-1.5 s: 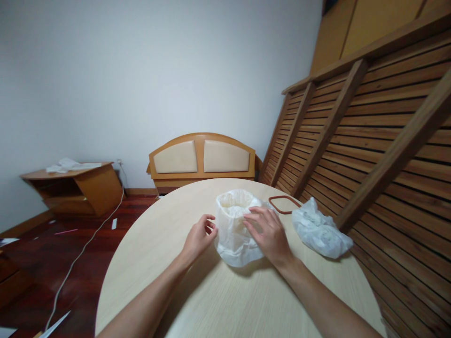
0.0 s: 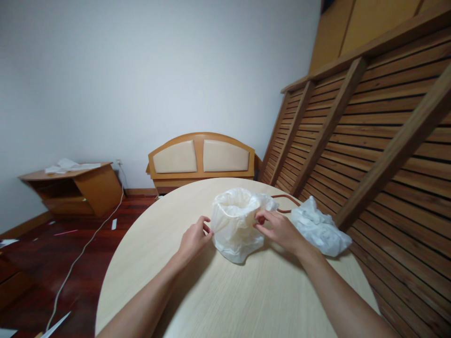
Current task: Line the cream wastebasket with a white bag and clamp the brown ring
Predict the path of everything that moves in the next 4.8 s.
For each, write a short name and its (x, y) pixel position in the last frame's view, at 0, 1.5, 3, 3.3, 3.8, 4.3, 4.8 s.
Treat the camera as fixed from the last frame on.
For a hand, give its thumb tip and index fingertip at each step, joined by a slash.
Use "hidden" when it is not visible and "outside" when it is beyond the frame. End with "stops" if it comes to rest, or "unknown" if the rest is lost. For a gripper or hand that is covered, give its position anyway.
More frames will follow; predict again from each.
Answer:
white plastic bag: (237, 227) (243, 231) (241, 240) (236, 241) (234, 243) stops
cream wastebasket: (235, 223) (238, 223) (241, 235) (242, 239) (243, 243) stops
left hand: (210, 233)/(211, 223) (226, 226)/(231, 219) (205, 213)/(205, 202) (204, 207)/(204, 206) stops
right hand: (257, 224)/(256, 223) (264, 220)/(263, 220) (258, 212)/(252, 205) (256, 215)/(249, 209) (254, 221)/(247, 215) (253, 225)/(246, 219) (254, 220)/(250, 215)

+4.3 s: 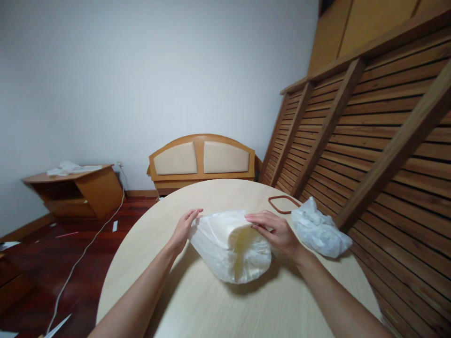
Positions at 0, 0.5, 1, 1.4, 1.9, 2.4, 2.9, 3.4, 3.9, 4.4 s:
white plastic bag: (232, 245) (231, 243) (233, 245) (233, 243) (233, 243) (236, 245) (240, 253) (241, 257) stops
left hand: (202, 210)/(203, 212) (203, 212)/(203, 211) (209, 221)/(211, 220) (205, 217)/(208, 216) (202, 215)/(206, 215) (206, 223)/(211, 223) (209, 225)/(212, 226) (211, 230)/(213, 230) (210, 221)/(214, 205) (227, 238)/(226, 221)
right hand: (252, 226)/(245, 221) (254, 221)/(249, 216) (256, 216)/(254, 211) (257, 214)/(256, 211) (256, 215)/(256, 212) (257, 213)/(259, 210) (258, 210)/(259, 208) (256, 209)/(257, 208) (256, 210)/(255, 208) (256, 210)/(250, 207)

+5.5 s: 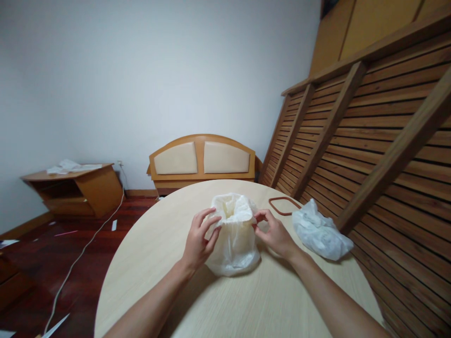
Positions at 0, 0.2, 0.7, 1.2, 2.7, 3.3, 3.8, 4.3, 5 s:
left hand: (217, 227)/(221, 219) (215, 227)/(219, 224) (227, 238)/(231, 235) (211, 223)/(209, 211) (220, 234)/(225, 233) (219, 228)/(225, 224) (221, 231)/(226, 228) (223, 231)/(226, 227) (227, 237)/(228, 236)
right hand: (255, 226)/(254, 219) (257, 226)/(254, 219) (256, 219)/(256, 211) (259, 218)/(257, 211) (252, 220)/(247, 220) (258, 219)/(255, 214) (245, 232)/(244, 225) (242, 238)/(243, 229) (246, 240)/(246, 237)

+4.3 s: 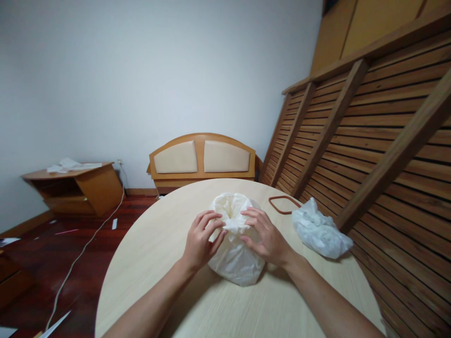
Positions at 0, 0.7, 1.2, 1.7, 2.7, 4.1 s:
cream wastebasket: (233, 229) (233, 231) (236, 236) (240, 237) (235, 237) (241, 237)
left hand: (223, 229)/(226, 225) (227, 235)/(228, 234) (237, 253)/(235, 252) (241, 258)/(242, 259) (222, 230)/(229, 220) (220, 231)/(222, 213)
right hand: (242, 236)/(243, 228) (245, 238)/(245, 236) (254, 235)/(245, 230) (256, 214)/(253, 206) (248, 227)/(242, 223) (259, 215)/(255, 211)

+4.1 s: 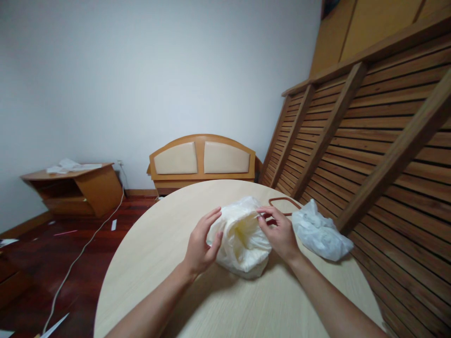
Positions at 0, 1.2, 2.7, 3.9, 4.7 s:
white plastic bag: (240, 237) (233, 243) stops
cream wastebasket: (242, 238) (233, 239) (234, 242) stops
left hand: (221, 232)/(223, 214) (215, 224)/(219, 218) (219, 231)/(223, 222) (218, 232)/(225, 218) (223, 233)/(228, 228)
right hand: (259, 216)/(256, 213) (250, 225)/(246, 214) (249, 226)/(244, 213) (247, 226)/(242, 221) (243, 231)/(236, 225)

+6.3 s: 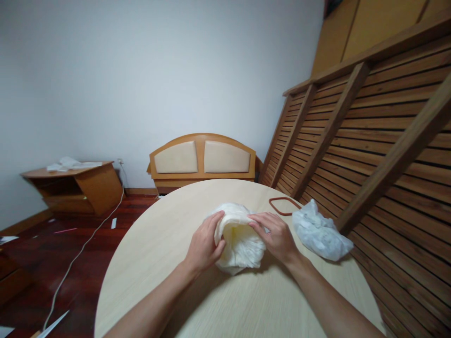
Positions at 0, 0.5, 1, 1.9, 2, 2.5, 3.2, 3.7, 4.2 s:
cream wastebasket: (235, 238) (241, 234) (229, 224) (229, 224) (228, 224) (228, 225) (228, 224) (228, 224) (224, 224)
left hand: (220, 239)/(225, 214) (242, 260)/(246, 243) (227, 233)/(230, 233) (228, 235)/(231, 235) (228, 236)/(232, 236) (228, 236)/(233, 236) (228, 235)/(232, 235) (227, 235)/(231, 235) (225, 232)/(229, 231)
right hand: (251, 223)/(247, 218) (257, 210)/(253, 209) (237, 201)/(235, 198) (244, 202)/(252, 211) (245, 200)/(253, 210) (244, 209)/(251, 218) (241, 210)/(251, 211) (248, 200)/(251, 204) (238, 214)/(238, 201)

